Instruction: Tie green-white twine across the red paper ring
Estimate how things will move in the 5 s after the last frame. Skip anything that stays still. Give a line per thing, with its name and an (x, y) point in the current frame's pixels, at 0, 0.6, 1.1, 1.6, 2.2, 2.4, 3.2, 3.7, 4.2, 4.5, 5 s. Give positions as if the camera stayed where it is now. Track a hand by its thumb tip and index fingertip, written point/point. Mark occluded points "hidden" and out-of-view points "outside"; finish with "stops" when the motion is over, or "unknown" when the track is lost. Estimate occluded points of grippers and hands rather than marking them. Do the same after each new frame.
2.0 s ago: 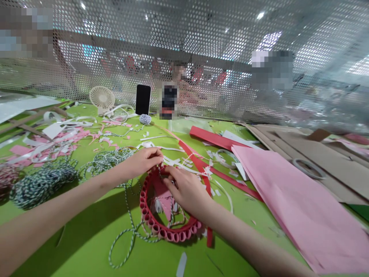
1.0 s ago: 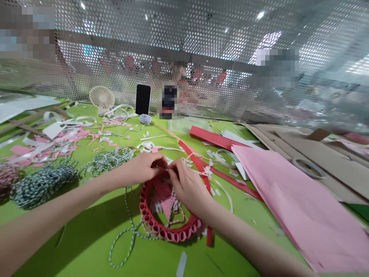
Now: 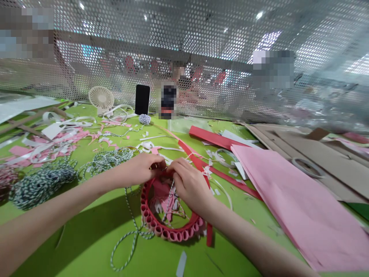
left hand: (158, 172)/(160, 176) (159, 166)/(164, 171) (162, 166)/(169, 163) (163, 167)/(167, 166) (159, 163)/(164, 166) (164, 164)/(165, 168) (162, 166)/(159, 167) (158, 158)/(159, 160) (155, 159)/(155, 161) (153, 160)/(154, 161) (155, 164)/(152, 173)
right hand: (175, 172)/(167, 175) (172, 171)/(173, 175) (169, 169)/(167, 169) (171, 168)/(169, 172) (169, 168)/(167, 170) (169, 168)/(167, 170) (168, 169)/(166, 170) (170, 174)/(167, 175) (169, 178)/(167, 184) (169, 179)/(166, 184) (170, 175)/(167, 177)

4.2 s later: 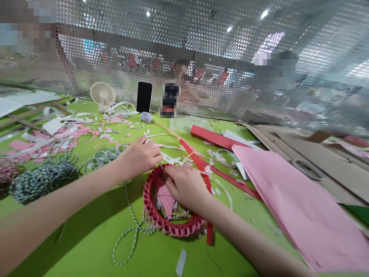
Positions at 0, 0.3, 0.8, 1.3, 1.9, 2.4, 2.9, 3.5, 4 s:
left hand: (156, 157)/(156, 158) (155, 158)/(155, 159) (157, 162)/(153, 170) (165, 160)/(163, 166) (165, 159)/(166, 164) (170, 163)/(167, 165) (165, 171)/(163, 173) stops
right hand: (170, 176)/(168, 182) (170, 177)/(167, 182) (171, 173)/(168, 175) (171, 174)/(167, 176) (170, 173)/(166, 175) (173, 166)/(169, 167) (176, 171)/(166, 170) (166, 171)/(167, 174) (165, 171)/(169, 172)

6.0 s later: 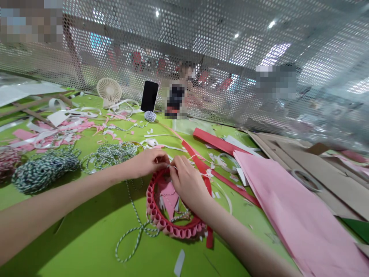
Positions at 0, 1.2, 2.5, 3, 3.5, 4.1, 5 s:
red paper ring: (176, 202) (177, 201) (178, 201) (176, 199) (177, 188) (179, 194) (175, 160)
loose green-white twine: (115, 160) (115, 158) (116, 157) (117, 159) (117, 157) (118, 157) (118, 167)
left hand: (171, 164)/(167, 168) (165, 156)/(169, 155) (165, 162)/(162, 165) (165, 169)/(166, 171) (171, 159)/(172, 159) (182, 160)/(181, 155) (163, 115)/(165, 121)
right hand: (172, 167)/(170, 169) (172, 174)/(170, 177) (170, 172)/(171, 181) (174, 167)/(169, 169) (186, 160)/(177, 160) (183, 160)/(185, 155) (185, 158)/(180, 158)

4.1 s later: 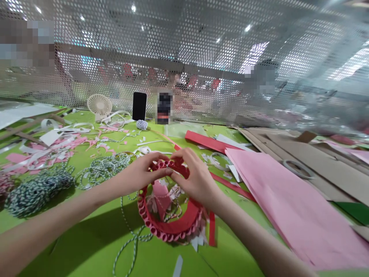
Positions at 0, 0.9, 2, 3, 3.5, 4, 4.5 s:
red paper ring: (170, 200) (164, 167) (181, 194) (149, 183) (138, 177) (134, 168) (134, 175)
loose green-white twine: (108, 171) (109, 181) (108, 172) (105, 181) (95, 183) (97, 181) (126, 183)
left hand: (170, 167)/(171, 162) (147, 127)/(151, 131) (168, 162)/(172, 154) (148, 148)/(148, 154) (140, 145)/(142, 149) (133, 139)/(137, 142) (137, 143)/(139, 144)
right hand: (172, 166)/(173, 161) (173, 164)/(170, 165) (168, 190)/(159, 190) (241, 124)/(247, 116) (132, 180)/(125, 185) (111, 168)/(112, 164) (140, 178)/(132, 177)

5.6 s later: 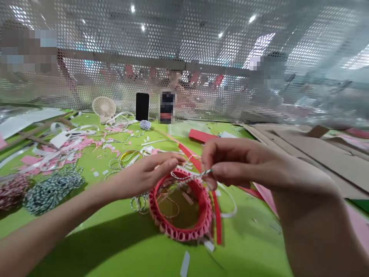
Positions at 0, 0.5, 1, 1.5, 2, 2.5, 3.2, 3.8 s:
red paper ring: (180, 203) (187, 205) (187, 205) (187, 205) (178, 206) (151, 159) (151, 161) (150, 163)
loose green-white twine: (186, 178) (197, 165) (202, 179) (182, 180) (184, 181) (226, 188) (226, 182) (232, 184)
left hand: (179, 167)/(187, 170) (186, 168)/(174, 187) (195, 181)/(188, 199) (188, 182)/(181, 196) (170, 180)/(163, 190) (168, 140)/(163, 151) (156, 159)/(149, 168) (158, 158)/(153, 166)
right hand: (206, 173)/(207, 175) (257, 119)/(239, 120) (226, 167)/(221, 178) (183, 189)/(184, 198) (207, 191)/(201, 183) (165, 166)/(161, 154) (237, 173)/(230, 180) (235, 161)/(231, 167)

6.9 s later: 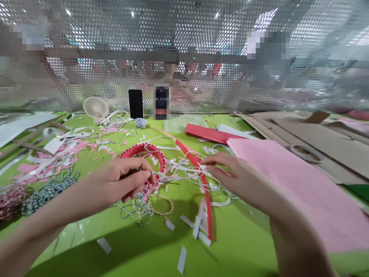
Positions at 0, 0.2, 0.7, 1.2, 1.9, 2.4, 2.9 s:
loose green-white twine: (143, 205) (146, 211) (142, 201) (141, 206) (139, 205) (143, 199) (164, 182)
left hand: (153, 173)/(151, 186) (164, 184)/(157, 200) (144, 174)/(137, 188) (152, 180)/(148, 192) (155, 171)/(151, 182) (157, 177)/(154, 186) (161, 185)/(164, 178)

